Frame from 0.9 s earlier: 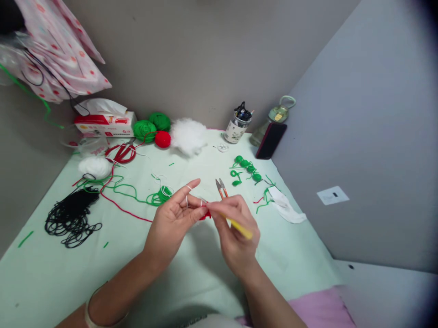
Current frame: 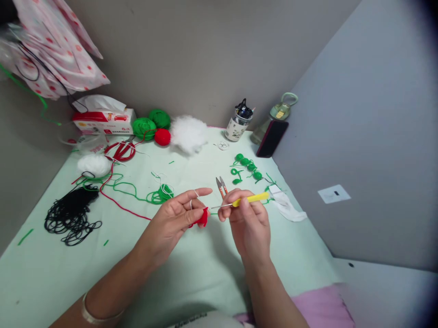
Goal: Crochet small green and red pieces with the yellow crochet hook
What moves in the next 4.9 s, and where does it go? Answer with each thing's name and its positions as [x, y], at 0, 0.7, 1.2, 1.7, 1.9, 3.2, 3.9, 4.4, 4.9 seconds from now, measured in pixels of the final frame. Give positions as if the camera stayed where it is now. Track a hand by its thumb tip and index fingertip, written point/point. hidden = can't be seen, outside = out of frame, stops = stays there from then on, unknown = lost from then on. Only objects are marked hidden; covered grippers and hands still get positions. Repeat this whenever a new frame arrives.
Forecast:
yellow crochet hook: [249, 200] [233, 211] [238, 200] [238, 209] [238, 206] [241, 206] [248, 199] [255, 215] [241, 205]
small red crocheted piece: [203, 217] [204, 217] [214, 210] [208, 208] [209, 210] [207, 212] stops
right hand: [242, 196]/[229, 202] [209, 209]/[208, 205] [215, 203]/[217, 199] [211, 205]/[213, 203] [211, 205]/[213, 202] [218, 202]/[212, 200] [233, 199]/[223, 205] [231, 210]/[219, 212] [224, 202]/[215, 203]

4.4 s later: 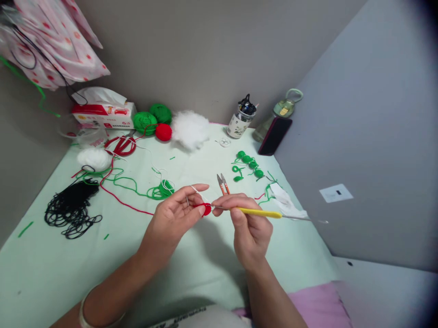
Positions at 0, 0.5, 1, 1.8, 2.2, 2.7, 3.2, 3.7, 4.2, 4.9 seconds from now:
yellow crochet hook: [259, 212] [244, 202] [238, 205] [247, 200] [253, 196] [257, 223] [246, 229] [243, 209] [247, 205] [241, 212]
small red crocheted piece: [206, 209] [207, 209] [213, 211] [209, 208] [208, 208] [205, 206] [211, 212] [213, 210] [218, 209] [210, 207]
left hand: [209, 203]/[209, 188] [211, 205]/[207, 184] [215, 208]/[215, 189] [212, 206]/[209, 183] [208, 204]/[209, 185] [210, 206]/[208, 185] [211, 206]/[210, 186] [207, 207]/[207, 185] [201, 206]/[201, 186] [205, 199]/[202, 181]
right hand: [234, 207]/[221, 208] [226, 199]/[218, 199] [215, 201]/[215, 199] [228, 198]/[222, 198] [236, 196]/[227, 201] [226, 213]/[217, 211] [216, 211]/[210, 206] [215, 206]/[217, 205] [218, 204]/[220, 203] [214, 204]/[213, 204]

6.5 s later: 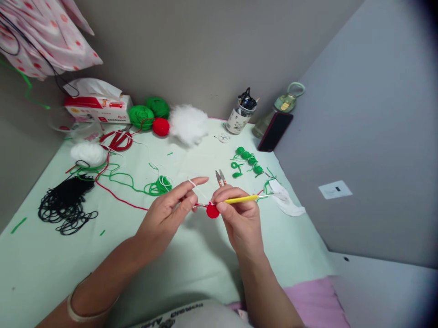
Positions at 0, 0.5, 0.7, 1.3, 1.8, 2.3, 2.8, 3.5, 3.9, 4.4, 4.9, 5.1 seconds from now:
yellow crochet hook: [242, 200] [246, 210] [244, 206] [242, 207] [239, 207] [237, 203] [240, 209] [241, 212] [242, 207] [244, 207] [245, 213] [246, 212]
small red crocheted piece: [212, 210] [211, 205] [210, 205] [206, 208] [204, 208] [203, 211] [203, 211] [201, 210] [197, 207] [200, 206] [202, 204] [201, 212]
white yarn strand: [194, 185] [187, 181] [186, 179] [188, 179] [188, 186] [186, 176] [184, 182] [185, 180] [179, 180] [182, 180] [182, 181] [186, 182]
left hand: [196, 193]/[205, 179] [196, 194]/[197, 181] [199, 197]/[197, 177] [195, 194]/[196, 175] [196, 201]/[214, 186] [188, 193]/[198, 177] [193, 203]/[196, 182] [198, 202]/[201, 179] [192, 202]/[195, 178] [195, 201]/[197, 179] [199, 202]/[198, 182] [202, 205]/[203, 183]
right hand: [216, 203]/[218, 202] [217, 200]/[216, 202] [216, 200]/[214, 201] [213, 202]/[213, 202] [210, 203]/[208, 204] [209, 205]/[210, 206] [209, 208]/[210, 206] [209, 212]/[212, 207] [218, 209]/[219, 207] [220, 206]/[219, 204] [217, 209]/[216, 207] [219, 213]/[217, 210]

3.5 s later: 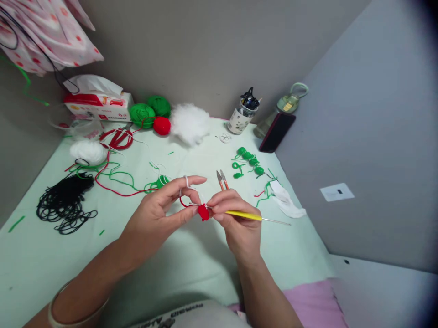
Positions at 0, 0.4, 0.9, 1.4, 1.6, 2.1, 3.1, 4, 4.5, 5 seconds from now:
yellow crochet hook: [244, 215] [246, 210] [248, 210] [248, 216] [249, 215] [239, 211] [239, 208] [243, 212] [240, 218] [240, 227]
small red crocheted piece: [203, 212] [199, 209] [201, 208] [203, 206] [203, 214] [206, 212] [211, 215] [209, 205] [205, 204] [211, 207]
white yarn strand: [187, 181] [180, 181] [184, 181] [183, 183] [188, 183] [191, 184] [200, 186] [184, 189] [184, 184] [194, 187]
left hand: [199, 204]/[203, 180] [193, 203]/[196, 179] [197, 203]/[199, 180] [200, 204]/[200, 183] [204, 207]/[205, 184] [204, 207]/[208, 187] [206, 205]/[212, 185] [200, 201]/[196, 185] [202, 198]/[194, 180] [207, 202]/[205, 184]
right hand: [211, 214]/[215, 210] [221, 212]/[222, 209] [222, 209]/[222, 207] [220, 211]/[219, 210] [221, 216]/[219, 213] [214, 213]/[213, 209] [209, 215]/[216, 213] [209, 203]/[213, 203] [215, 204]/[215, 203] [213, 209]/[214, 204]

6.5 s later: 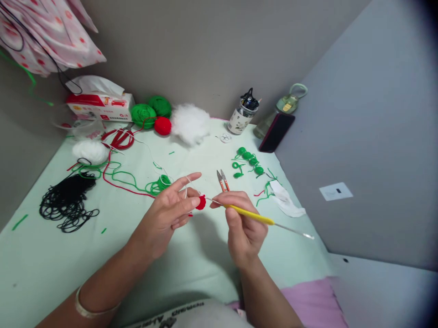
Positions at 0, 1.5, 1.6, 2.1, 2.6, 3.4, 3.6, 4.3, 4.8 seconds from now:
yellow crochet hook: [251, 215] [249, 194] [251, 195] [259, 210] [260, 214] [254, 229] [255, 214] [245, 245] [233, 246]
white yarn strand: [189, 181] [198, 189] [198, 190] [196, 189] [195, 189] [193, 188] [192, 187] [188, 187] [198, 193]
left hand: [203, 196]/[203, 175] [207, 201]/[211, 188] [207, 202]/[211, 188] [206, 202]/[207, 186] [206, 203]/[207, 186] [207, 202]/[207, 185] [206, 201]/[205, 183] [204, 202]/[200, 183] [207, 202]/[211, 185]
right hand: [229, 207]/[217, 201] [236, 194]/[225, 198] [238, 195]/[226, 199] [234, 206]/[222, 205] [233, 209]/[221, 208] [223, 215]/[212, 210] [228, 208]/[217, 208] [216, 220]/[204, 215] [213, 218]/[203, 208]

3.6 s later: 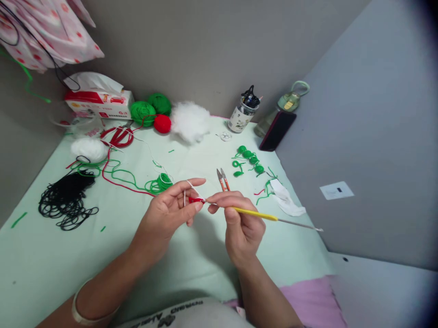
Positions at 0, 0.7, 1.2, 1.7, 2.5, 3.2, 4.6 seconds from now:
yellow crochet hook: [255, 213] [244, 244] [232, 245] [245, 211] [238, 207] [239, 198] [253, 191]
small red crocheted piece: [196, 200] [192, 203] [201, 204] [202, 202] [208, 209] [211, 206] [204, 206]
white yarn strand: [191, 185] [187, 185] [197, 191] [194, 187] [199, 191] [194, 183] [195, 186]
left hand: [206, 200]/[205, 182] [203, 200]/[199, 182] [206, 200]/[211, 184] [208, 201]/[208, 182] [209, 199]/[212, 187] [197, 194]/[204, 178] [205, 199]/[208, 185]
right hand: [228, 206]/[216, 206] [215, 219]/[203, 214] [212, 216]/[201, 206] [215, 205]/[206, 200] [211, 202]/[209, 197] [215, 197]/[216, 194] [239, 191]/[226, 199]

